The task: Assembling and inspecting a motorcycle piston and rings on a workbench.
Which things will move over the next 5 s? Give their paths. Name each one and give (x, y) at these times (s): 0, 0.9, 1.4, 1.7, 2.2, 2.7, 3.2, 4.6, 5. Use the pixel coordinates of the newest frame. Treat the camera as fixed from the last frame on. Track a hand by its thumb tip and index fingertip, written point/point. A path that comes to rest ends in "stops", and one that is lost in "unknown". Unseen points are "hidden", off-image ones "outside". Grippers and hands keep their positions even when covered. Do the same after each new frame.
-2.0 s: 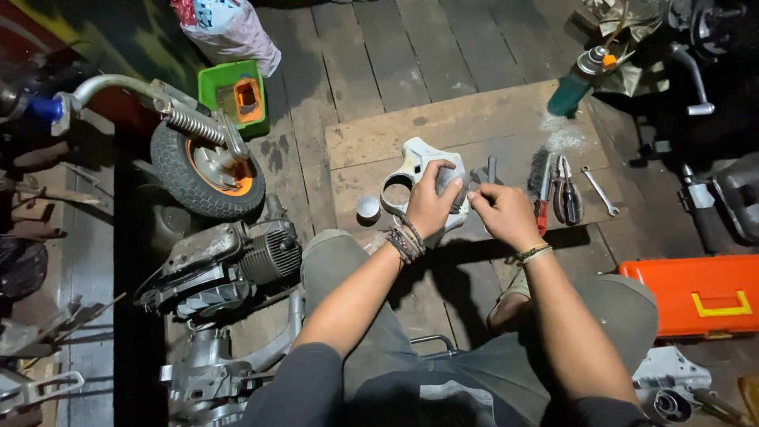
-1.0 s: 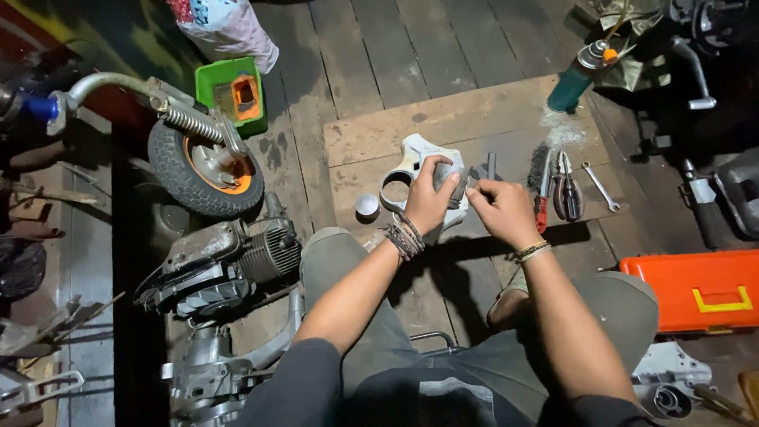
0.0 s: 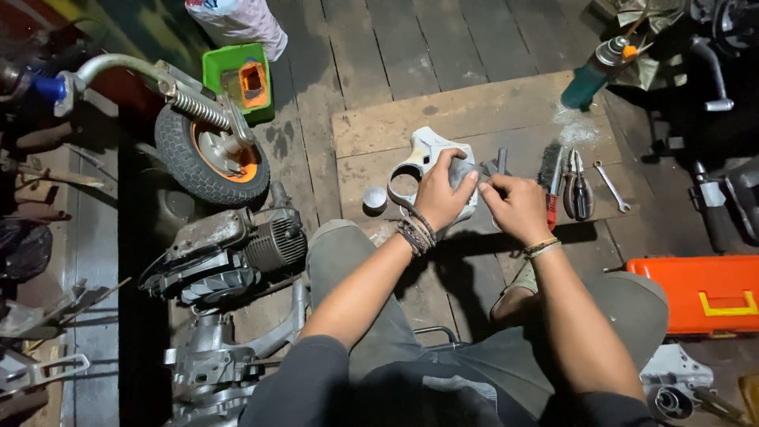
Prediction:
grey metal piston: (463, 177) (461, 178) (466, 178) (463, 179) (459, 180) (461, 181) (464, 179) (463, 157) (466, 161)
small dark scraper blade: (485, 172) (487, 172) (490, 171) (488, 172) (486, 174) (486, 175) (488, 171) (500, 168) (503, 168)
left hand: (476, 173)/(464, 153) (472, 169)/(464, 153) (475, 169)/(469, 153) (471, 170)/(465, 154) (469, 171)/(461, 157) (471, 171)/(462, 157) (474, 169)/(466, 154) (446, 132)/(479, 140) (454, 135)/(480, 147)
right hand: (483, 188)/(487, 199) (480, 189)/(485, 199) (484, 186)/(489, 198) (481, 190)/(484, 200) (480, 196)/(481, 204) (477, 193)/(481, 204) (482, 191)/(487, 204) (516, 163)/(511, 164) (501, 170)/(506, 170)

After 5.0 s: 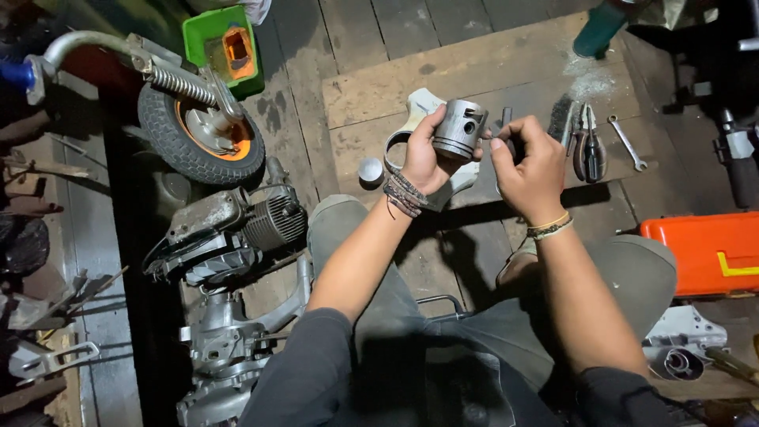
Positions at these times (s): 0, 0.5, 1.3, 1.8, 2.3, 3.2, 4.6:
grey metal piston: (459, 129) (463, 137) stops
left hand: (444, 101)/(474, 112) (452, 113)/(473, 116) (460, 118)/(472, 106) (462, 124)/(476, 113) stops

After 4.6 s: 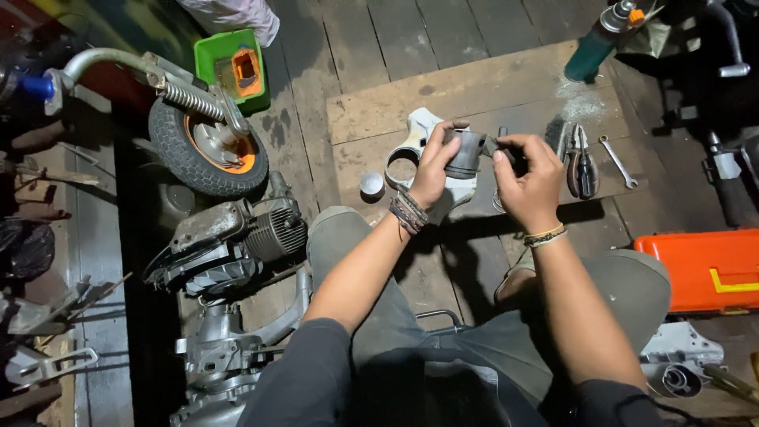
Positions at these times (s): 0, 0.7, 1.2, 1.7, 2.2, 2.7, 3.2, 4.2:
small dark scraper blade: (492, 147) (492, 151) (491, 154) (487, 158) (484, 161) stops
right hand: (502, 148)/(500, 142) (497, 155)/(495, 147) (495, 162)/(494, 156) (487, 171)/(484, 159) (481, 173)/(486, 157) (483, 171)/(482, 162) stops

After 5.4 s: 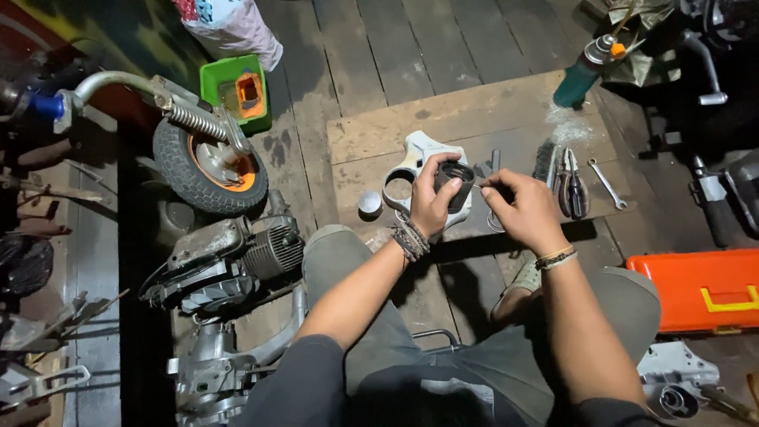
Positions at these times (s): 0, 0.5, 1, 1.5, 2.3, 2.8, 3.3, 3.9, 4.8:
grey metal piston: (454, 185) (453, 184) (453, 183) (457, 187) (457, 188) (460, 190) (458, 189) (457, 188) (455, 165)
left hand: (456, 174)/(456, 152) (455, 173)/(454, 150) (454, 169)/(454, 148) (460, 176)/(459, 154) (462, 180)/(459, 157) (464, 183)/(463, 160) (464, 184)/(459, 160) (462, 182)/(459, 159) (471, 180)/(446, 136)
right hand: (485, 194)/(485, 187) (484, 194)/(484, 186) (489, 188)/(489, 181) (487, 193)/(485, 188) (485, 192)/(484, 187) (488, 191)/(486, 189) (484, 193)/(484, 191) (482, 196)/(485, 193) (504, 168)/(502, 164)

